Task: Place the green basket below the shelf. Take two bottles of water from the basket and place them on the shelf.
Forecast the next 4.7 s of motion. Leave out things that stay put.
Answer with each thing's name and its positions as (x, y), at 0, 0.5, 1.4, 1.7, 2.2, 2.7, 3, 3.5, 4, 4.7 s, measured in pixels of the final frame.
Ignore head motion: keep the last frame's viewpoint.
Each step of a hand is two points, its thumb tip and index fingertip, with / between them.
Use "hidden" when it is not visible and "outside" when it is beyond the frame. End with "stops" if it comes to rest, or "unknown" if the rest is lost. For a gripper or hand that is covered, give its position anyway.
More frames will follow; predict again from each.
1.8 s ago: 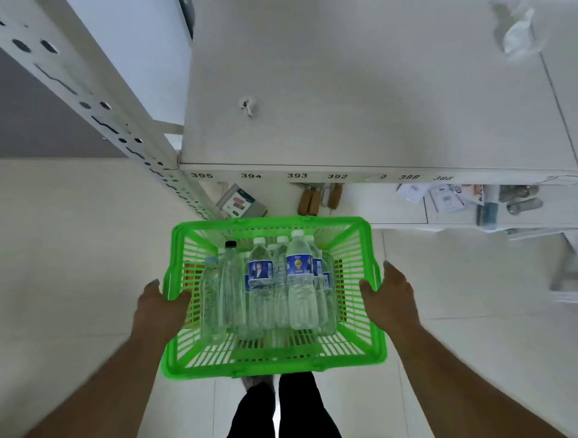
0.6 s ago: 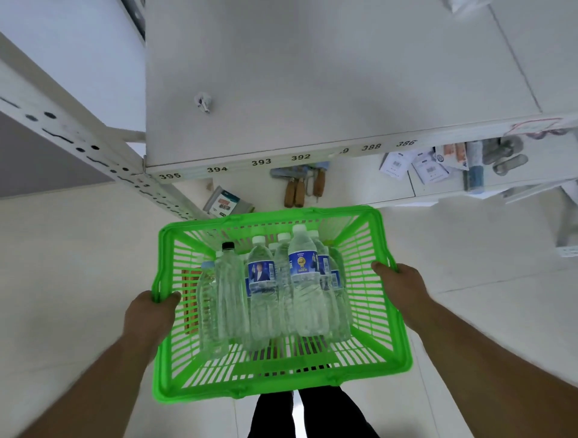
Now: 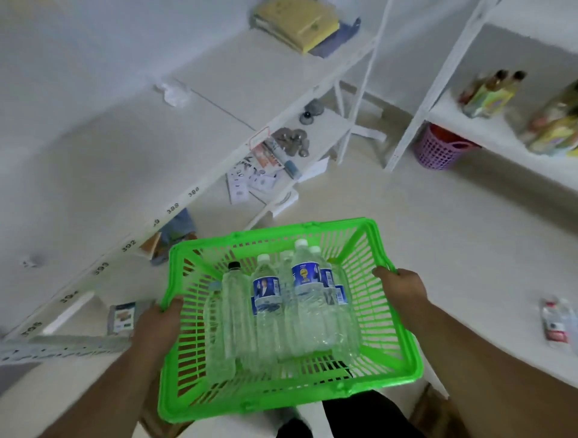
green plastic shopping basket: (287, 318) (475, 250) (523, 136) (521, 129) (476, 160) (452, 174) (449, 175) (457, 169) stops
blue-label water bottle: (268, 309) (419, 251) (483, 158) (485, 150) (454, 172) (436, 183) (433, 185) (434, 184) (425, 193) (445, 165)
blue-label water bottle: (309, 294) (457, 258) (511, 172) (509, 163) (472, 182) (451, 192) (448, 194) (451, 190) (449, 193) (472, 169)
unlabeled clear water bottle: (289, 301) (399, 266) (462, 202) (462, 192) (441, 203) (426, 209) stops
blue-label water bottle: (329, 291) (447, 275) (499, 209) (497, 199) (466, 209) (448, 214) stops
blue-label water bottle: (343, 307) (488, 282) (531, 185) (527, 174) (484, 189) (460, 198) (457, 200) hidden hidden hidden
blue-label water bottle: (254, 314) (361, 263) (430, 194) (432, 186) (417, 198) (405, 204) stops
left hand: (181, 292)/(173, 314) (347, 206)/(331, 227) (434, 126)/(416, 139) (439, 121)/(425, 134) (421, 149)/(409, 159) (407, 164)/(397, 172) (405, 166)/(395, 173) (432, 181)/(425, 179) (433, 199)/(420, 198) (449, 173)/(439, 171)
right hand: (374, 269)/(382, 287) (528, 269)/(529, 286) outside/(566, 200) (567, 178)/(554, 190) (512, 193)/(504, 205) (484, 202)/(478, 210) (480, 204)/(475, 211) (457, 186)/(462, 195) (447, 182)/(450, 194) (471, 161)/(472, 170)

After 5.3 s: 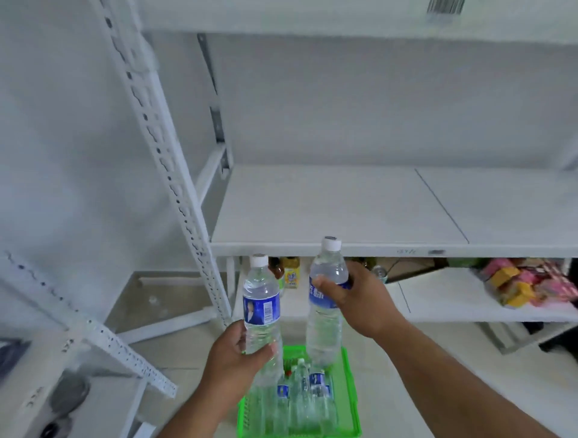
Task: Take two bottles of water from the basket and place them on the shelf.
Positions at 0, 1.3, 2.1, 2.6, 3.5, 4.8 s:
blue-label water bottle: (263, 321) (281, 221) (255, 174) (248, 160) (249, 149) (248, 150)
blue-label water bottle: (326, 303) (341, 203) (296, 167) (279, 154) (276, 150) (272, 149)
left hand: (272, 355)/(266, 332) (308, 242)/(294, 223) (266, 178)/(254, 168) (259, 165)/(253, 154) (260, 154)/(250, 146) (297, 241)/(286, 214)
right hand: (316, 279)/(323, 275) (348, 169)/(353, 164) (287, 137)/(289, 137) (270, 131)/(273, 129) (273, 131)/(278, 138) (315, 244)/(320, 216)

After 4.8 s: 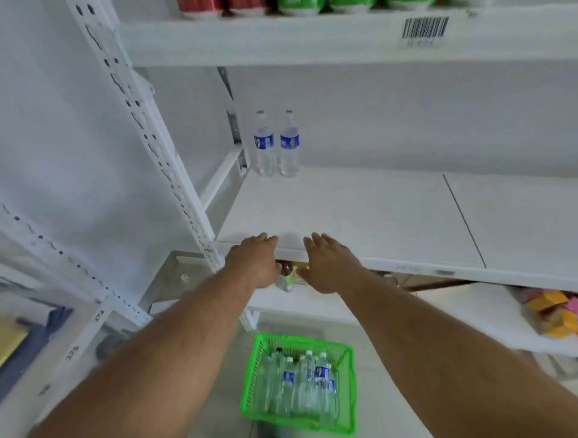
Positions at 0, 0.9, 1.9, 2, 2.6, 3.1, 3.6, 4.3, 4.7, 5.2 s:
unlabeled clear water bottle: (306, 381) (306, 381) (306, 381) (306, 381) (306, 384) (294, 370) (264, 334) (244, 286) (243, 236) (247, 183)
blue-label water bottle: (321, 381) (321, 381) (321, 381) (321, 381) (321, 388) (313, 368) (293, 325) (301, 278) (285, 214) (275, 165)
left hand: (279, 261)/(275, 233) (281, 407)/(276, 375) (309, 387)/(293, 380) (310, 390)/(294, 384) (312, 392)/(298, 387) (299, 384)/(293, 382) (270, 357)/(267, 345) (260, 316)/(250, 295) (258, 259)/(249, 240) (260, 204)/(252, 191)
right hand: (296, 266)/(309, 236) (308, 408)/(326, 377) (319, 373)/(332, 377) (318, 375)/(331, 379) (315, 375)/(322, 384) (312, 359)/(314, 362) (293, 315)/(298, 312) (290, 254)/(301, 243) (285, 202)/(289, 198) (276, 163)/(278, 158)

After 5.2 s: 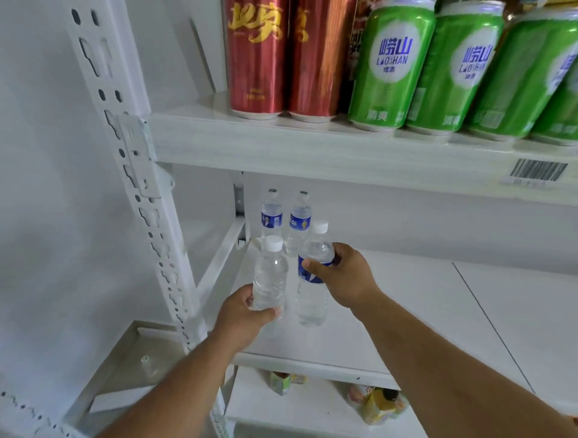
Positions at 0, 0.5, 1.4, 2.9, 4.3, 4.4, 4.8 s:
unlabeled clear water bottle: (269, 284) (268, 247) (270, 237) stops
blue-label water bottle: (314, 274) (297, 241) stops
left hand: (281, 309)/(270, 289) (277, 264)/(272, 252) (276, 257)/(267, 242) outside outside outside outside
right hand: (307, 264)/(312, 259) (291, 234)/(299, 228) (296, 239)/(302, 228) outside outside outside outside

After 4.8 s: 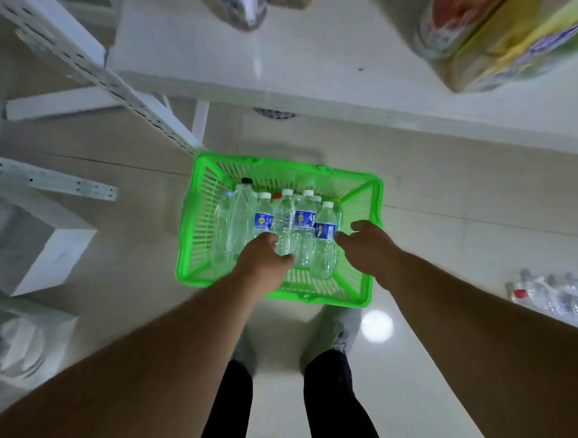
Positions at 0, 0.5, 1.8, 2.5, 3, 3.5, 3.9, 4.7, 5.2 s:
blue-label water bottle: (304, 228) (303, 228) (256, 209) hidden hidden hidden hidden hidden hidden
blue-label water bottle: (324, 239) (322, 240) (317, 210) hidden hidden hidden hidden hidden hidden
left hand: (294, 255)/(275, 237) (307, 246)/(292, 235) (278, 262)/(261, 232) unknown
right hand: (335, 233)/(350, 230) (324, 224)/(329, 231) (308, 175)/(316, 185) unknown

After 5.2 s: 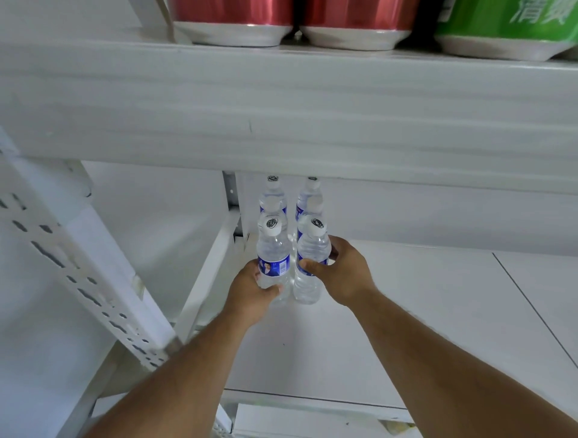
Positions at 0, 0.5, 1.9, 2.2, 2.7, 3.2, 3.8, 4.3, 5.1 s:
left hand: (283, 288)/(270, 264) (275, 316)/(254, 281) outside outside outside outside outside outside outside
right hand: (304, 265)/(314, 247) (314, 300)/(340, 276) outside outside outside outside outside outside outside

